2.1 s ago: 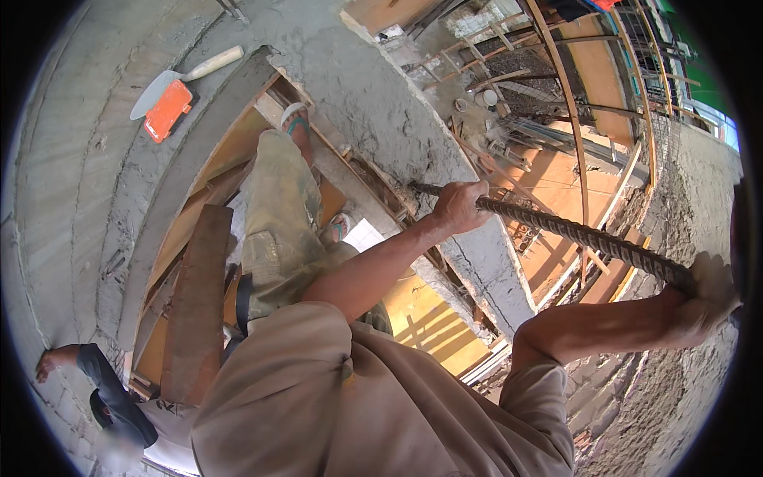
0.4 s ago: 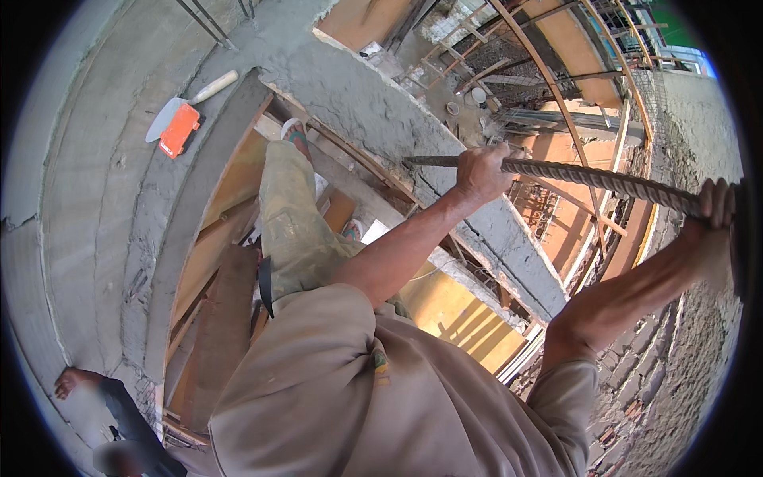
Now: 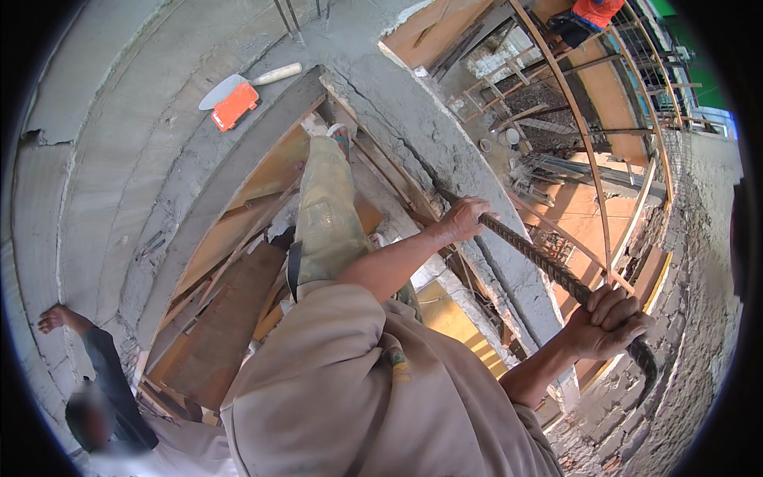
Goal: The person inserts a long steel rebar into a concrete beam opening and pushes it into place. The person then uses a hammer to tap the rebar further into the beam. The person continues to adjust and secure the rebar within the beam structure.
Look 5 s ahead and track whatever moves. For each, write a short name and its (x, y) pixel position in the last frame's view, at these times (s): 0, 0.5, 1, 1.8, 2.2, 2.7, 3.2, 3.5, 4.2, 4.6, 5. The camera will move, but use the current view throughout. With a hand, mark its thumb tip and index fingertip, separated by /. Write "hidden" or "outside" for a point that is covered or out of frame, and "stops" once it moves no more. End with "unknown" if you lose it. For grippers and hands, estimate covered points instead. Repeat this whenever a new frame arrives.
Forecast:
ribbed steel rebar crowbar: (525, 247) (512, 292) (597, 265) (422, 264) (542, 291) (491, 216) (514, 194) (511, 253) (387, 206) (530, 188) (351, 175)
long wooden formwork board: (420, 191) (409, 216) (441, 267) (491, 256) (593, 321) (476, 195) (476, 164) (488, 182) (446, 210) (564, 259) (414, 180)
left hand: (491, 220)/(487, 214) (494, 281)/(497, 260) (571, 233)/(551, 223) (413, 268)/(399, 275) (514, 217)/(499, 217) (493, 205)/(481, 195) (511, 172)/(495, 168) (511, 221)/(493, 209) (407, 224)/(392, 220) (556, 199)/(542, 187) (356, 193)/(353, 188)
right hand: (646, 328)/(623, 328) (549, 384)/(549, 360) (721, 329)/(682, 322) (310, 318)/(324, 312) (588, 320)/(603, 303) (492, 191)/(501, 200) (517, 144)/(519, 160) (526, 231)/(533, 229) (351, 268)/(371, 262) (655, 255)/(620, 227) (316, 217)/(331, 215)

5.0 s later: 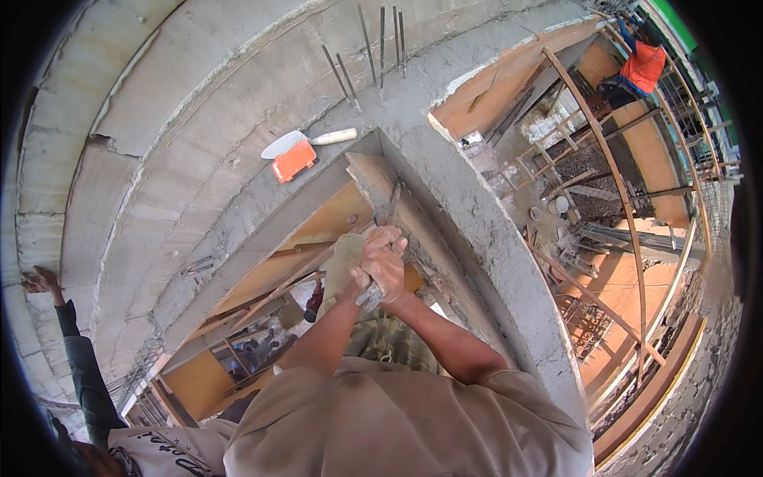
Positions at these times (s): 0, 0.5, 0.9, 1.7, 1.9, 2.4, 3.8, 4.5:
ribbed steel rebar crowbar: (384, 244) (410, 215) (452, 159) (372, 189) (385, 201) (432, 205) (368, 192) (407, 171)
long wooden formwork board: (435, 256) (443, 219) (401, 187) (450, 223) (454, 224) (465, 208) (417, 191) (403, 184)
left hand: (388, 261)/(386, 256) (429, 203)/(421, 206) (472, 161)/(460, 164) (391, 187)/(385, 196) (393, 218)/(389, 222) (443, 200)/(436, 206) (392, 187)/(386, 194) (427, 164)/(420, 168)
right hand: (347, 278)/(361, 279) (379, 224)/(396, 218) (433, 133)/(439, 138) (337, 192)/(350, 189) (349, 221)/(362, 219) (419, 207)/(430, 204) (339, 215)/(352, 214) (388, 155)/(397, 160)

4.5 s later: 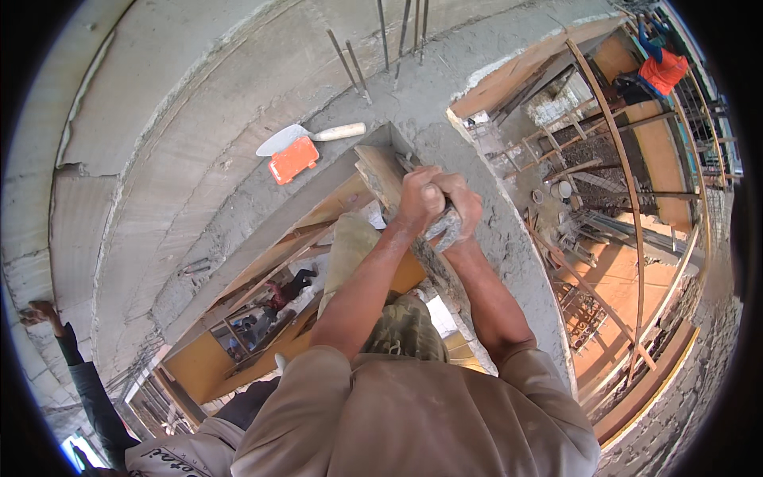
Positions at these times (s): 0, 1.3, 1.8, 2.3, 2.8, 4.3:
ribbed steel rebar crowbar: (432, 209) (526, 384) (534, 382) (552, 380) (528, 401) (572, 396)
long wooden formwork board: (435, 256) (532, 369) (514, 350) (521, 371) (526, 365) (522, 362)
left hand: (453, 197)/(443, 196) (532, 370)/(529, 359) (532, 374)/(527, 368) (545, 369)/(542, 366) (522, 406)/(521, 402) (487, 348)/(491, 325)
right hand: (412, 199)/(422, 200) (555, 378)/(573, 368) (561, 398)/(561, 392) (582, 382)/(578, 383) (550, 440)/(546, 437) (595, 392)/(586, 397)

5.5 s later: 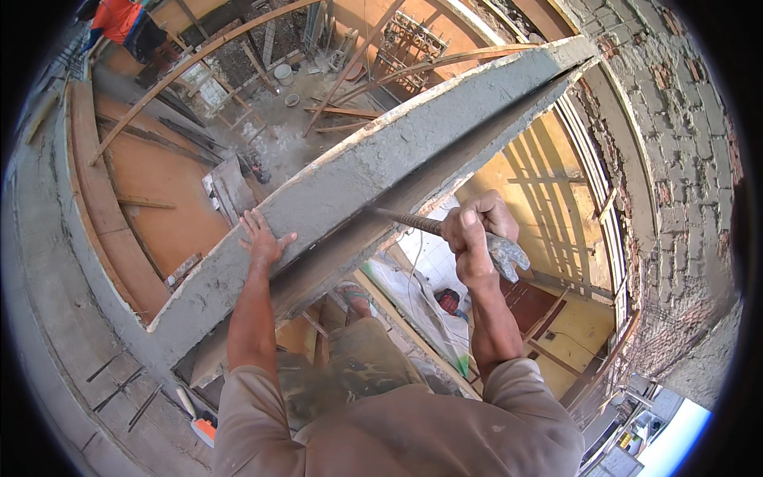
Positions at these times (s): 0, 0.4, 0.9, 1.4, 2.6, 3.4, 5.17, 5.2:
ribbed steel rebar crowbar: (427, 224) (466, 193) (397, 286) (613, 212) (603, 242) (433, 186) (589, 109) (609, 108)
long wooden formwork board: (379, 233) (386, 227) (458, 238) (454, 230) (482, 233) (482, 199) (536, 89) (544, 83)
right hand: (460, 209)/(459, 218) (581, 166)/(558, 162) (346, 325)/(362, 311) unknown

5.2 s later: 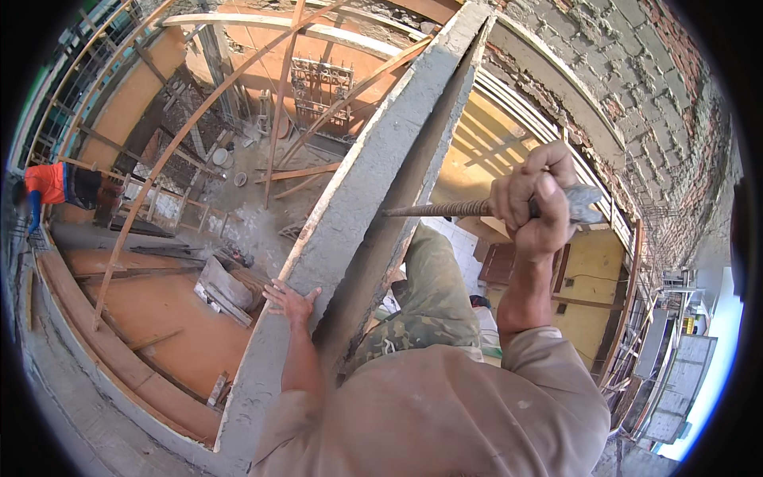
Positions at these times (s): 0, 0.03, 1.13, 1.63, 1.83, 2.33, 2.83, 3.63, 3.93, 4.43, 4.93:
ribbed steel rebar crowbar: (459, 209) (476, 212) (441, 131) (521, 115) (478, 113) (493, 103) (514, 69) (478, 79) (474, 75) (491, 83) (461, 95)
long wooden formwork board: (391, 227) (388, 237) (438, 205) (465, 173) (442, 175) (459, 160) (467, 118) (450, 123) (435, 135) (454, 105) (462, 131)
right hand: (558, 177)/(540, 175) (618, 176)/(592, 168) (427, 105)/(428, 112) (582, 70)/(571, 71) (492, 84)/(490, 90) (490, 82)/(487, 86) (560, 39)/(550, 39) (500, 60)/(495, 61) (505, 51)/(503, 54) (542, 49)/(526, 46) (446, 77)/(446, 79)

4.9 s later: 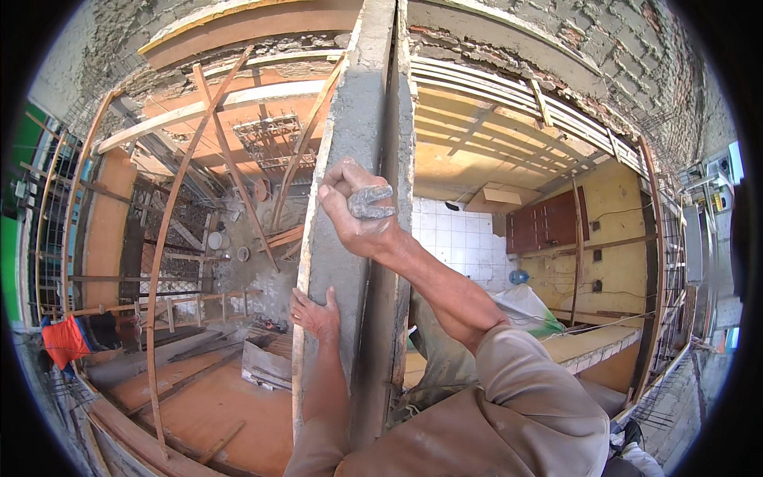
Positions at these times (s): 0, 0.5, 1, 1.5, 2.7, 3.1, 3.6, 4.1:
ribbed steel rebar crowbar: (370, 203) (357, 257) (455, 248) (386, 230) hidden (375, 438) (385, 468) outside
long wooden formwork board: (391, 268) (380, 274) (354, 322) (367, 303) (376, 449) (370, 454) stops
left hand: (330, 294)/(291, 293) (329, 287)/(292, 286) (330, 289)/(292, 290) (330, 289)/(292, 291) (384, 458)/(383, 459) (368, 473)/(368, 464) outside/(365, 464) outside/(367, 468)
right hand: (332, 189)/(335, 188) (315, 280)/(320, 274) unknown

